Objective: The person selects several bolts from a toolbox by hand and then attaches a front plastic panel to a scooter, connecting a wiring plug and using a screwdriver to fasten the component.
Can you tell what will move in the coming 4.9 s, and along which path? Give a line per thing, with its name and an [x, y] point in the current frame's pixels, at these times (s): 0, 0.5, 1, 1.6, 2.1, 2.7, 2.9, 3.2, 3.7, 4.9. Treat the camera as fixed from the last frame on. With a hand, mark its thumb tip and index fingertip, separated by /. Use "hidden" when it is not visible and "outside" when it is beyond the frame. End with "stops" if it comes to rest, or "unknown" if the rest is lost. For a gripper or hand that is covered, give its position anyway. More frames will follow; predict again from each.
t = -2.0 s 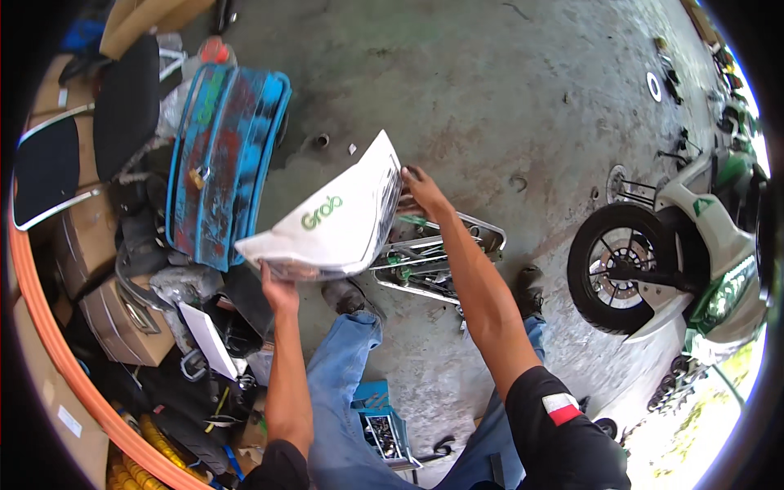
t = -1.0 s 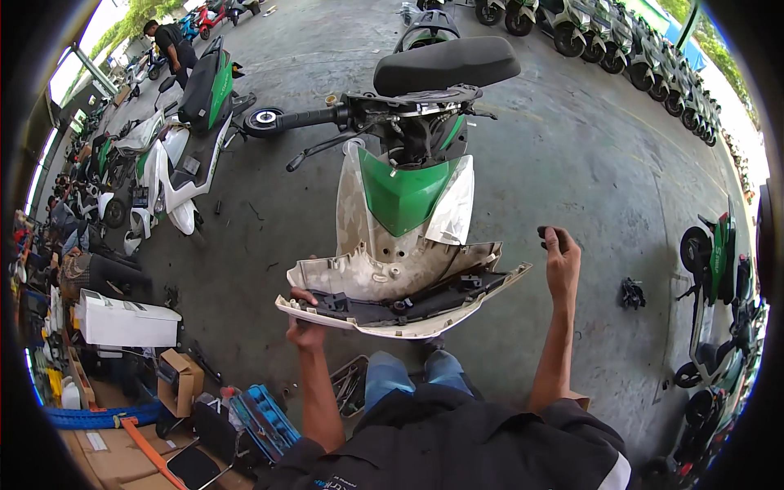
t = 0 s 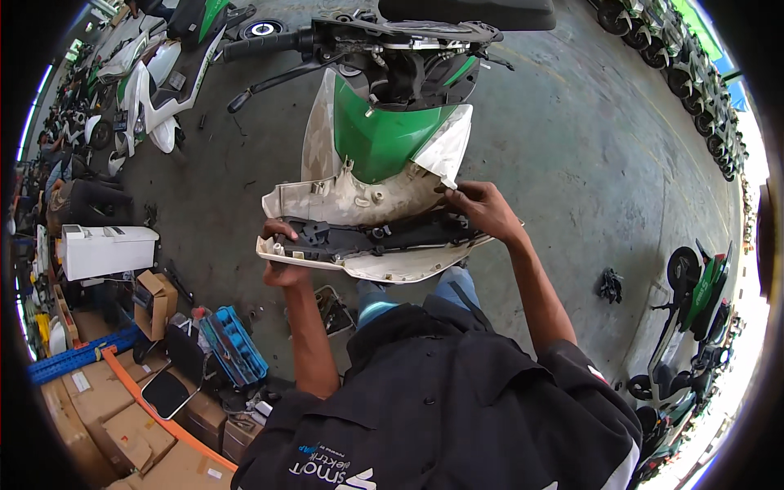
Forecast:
white Grab scooter front panel: [380, 233] [480, 287] [468, 281] [493, 253] [472, 177] [385, 229] [375, 265] [375, 258] [403, 163] [398, 182]
white wiring connectors: hidden [531, 282] [546, 260] [551, 260] [512, 141] [403, 128] [394, 149] [371, 151] [383, 131] [360, 139]
left hand: [277, 258]/[283, 236] [313, 370]/[348, 305] [361, 343]/[353, 286] [342, 261]/[325, 207] [326, 153]/[339, 140] [247, 207]/[256, 195] [232, 228]/[246, 217] [243, 206]/[253, 206] [359, 104]/[325, 113] [379, 132]/[342, 129]
right hand: [451, 196]/[445, 193] [578, 223]/[562, 218] [542, 242]/[539, 223] [561, 253]/[545, 256] [525, 178]/[493, 165] [414, 140]/[399, 162] [408, 155]/[401, 178] [387, 152]/[382, 175] [385, 150]/[384, 160] [390, 129]/[371, 117]

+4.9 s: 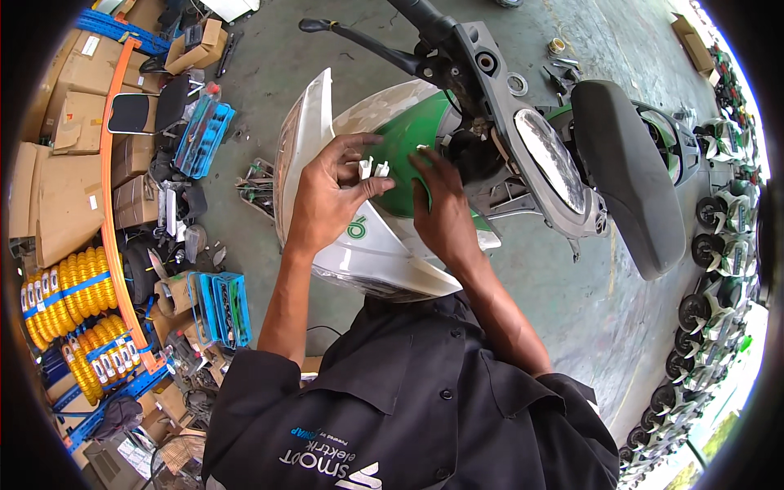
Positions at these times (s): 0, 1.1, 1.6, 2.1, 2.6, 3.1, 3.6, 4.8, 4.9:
white Grab scooter front panel: [349, 235] [374, 233] [375, 235] [372, 234] [374, 234] [381, 240] [383, 245] [372, 243] [367, 242]
white wiring connectors: [374, 169] [423, 181] [415, 179] [409, 173] [414, 177] [402, 194] [397, 186] [404, 186] [405, 184]
left hand: [391, 185]/[376, 142] [420, 201]/[414, 188] [409, 203]/[408, 185] [413, 193]/[426, 157] [416, 188]/[423, 179] [403, 193]/[415, 192] [404, 190]/[407, 185] [402, 195]/[404, 181] [404, 194]/[403, 180]
right hand: [417, 184]/[418, 157] [440, 204]/[443, 190] [441, 212]/[442, 198] [456, 206]/[455, 191] [477, 211]/[479, 198] [463, 222]/[466, 211] [449, 228]/[439, 214] [428, 207]/[425, 190] [429, 208]/[424, 190]

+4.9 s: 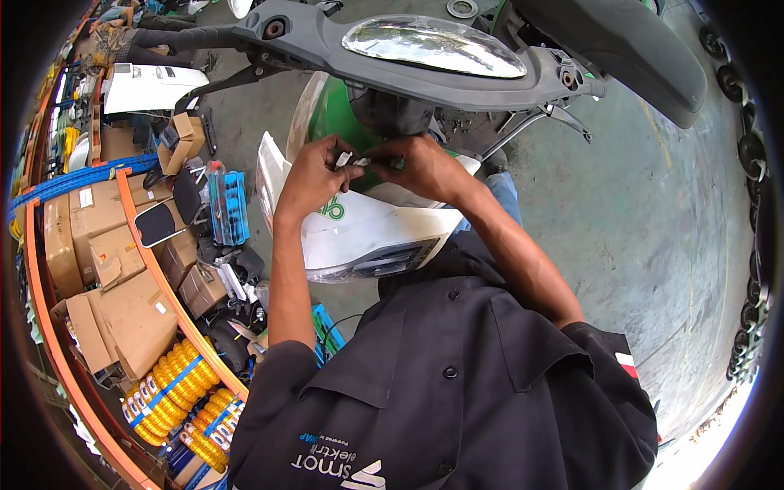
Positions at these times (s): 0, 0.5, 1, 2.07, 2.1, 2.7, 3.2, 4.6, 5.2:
white wiring connectors: [353, 159] [360, 160] [358, 155] [365, 156] [363, 155] [366, 160] [365, 158] [370, 162] [371, 160]
left hand: [360, 168]/[353, 156] [367, 171]/[357, 148] [368, 168]/[359, 148] [367, 158]/[368, 147] [367, 159]/[369, 148] [368, 165]/[358, 160] [358, 161]/[355, 166] [373, 171]/[368, 157] [376, 169]/[371, 159]
right hand: [384, 168]/[373, 154] [383, 171]/[371, 160] [401, 169]/[374, 149] [402, 163]/[399, 152] [402, 160]/[399, 151] [384, 150]/[380, 139] [379, 149]/[372, 139] [390, 166]/[376, 146] [387, 166]/[373, 147]

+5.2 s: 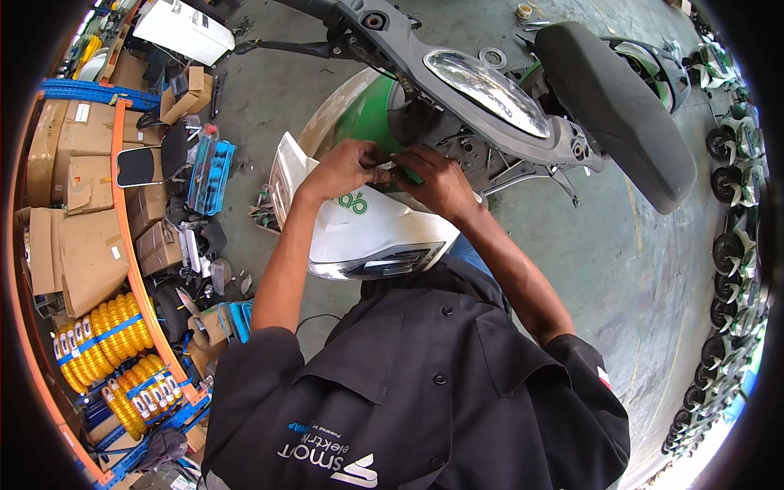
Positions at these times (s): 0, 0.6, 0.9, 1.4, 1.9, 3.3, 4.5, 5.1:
white Grab scooter front panel: [358, 224] [357, 226] [357, 225] [353, 221] [359, 215] [358, 213] [353, 228] [385, 243]
white wiring connectors: [386, 168] [380, 172] [376, 173] [358, 175] [358, 173] [353, 174] hidden [462, 154]
left hand: [387, 177]/[384, 168] [379, 168]/[383, 152] [381, 164]/[386, 149] [381, 158]/[391, 143] [390, 152]/[399, 137] [397, 155]/[402, 135] [438, 149]/[411, 106] [440, 135]/[446, 103]
right hand: [399, 178]/[393, 157] [400, 169]/[395, 159] [399, 166]/[390, 154] [597, 147]/[584, 132] [576, 107]/[570, 116] [575, 108]/[575, 113] [362, 204]/[378, 198] [396, 223]/[423, 223]

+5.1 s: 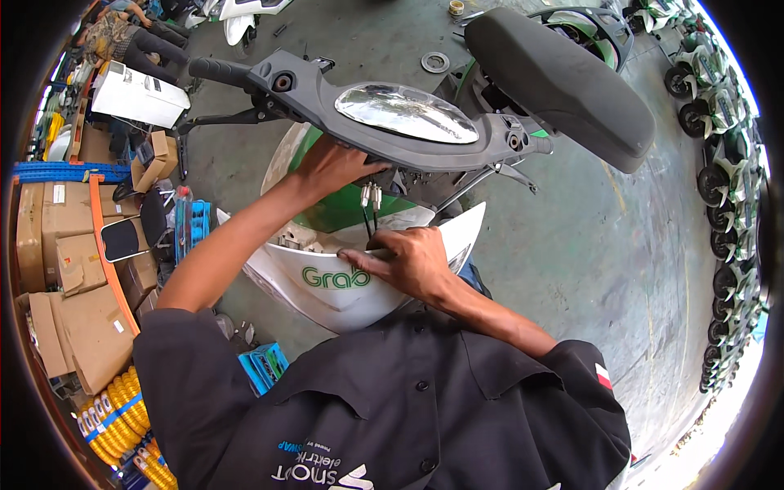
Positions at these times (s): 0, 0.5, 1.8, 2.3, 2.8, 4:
white Grab scooter front panel: [345, 279] [361, 279] [410, 254] [398, 246] [357, 224] [351, 210]
left hand: [379, 164]/[377, 131] [356, 188]/[358, 144] [357, 158]/[383, 151] [342, 184]/[367, 164] [208, 146]/[230, 134] [238, 161]/[265, 133]
right hand: [350, 260]/[377, 252] [386, 260]/[415, 258] [424, 254]/[453, 271] [414, 253]/[442, 272] [438, 195]/[457, 231] [446, 166]/[449, 195]

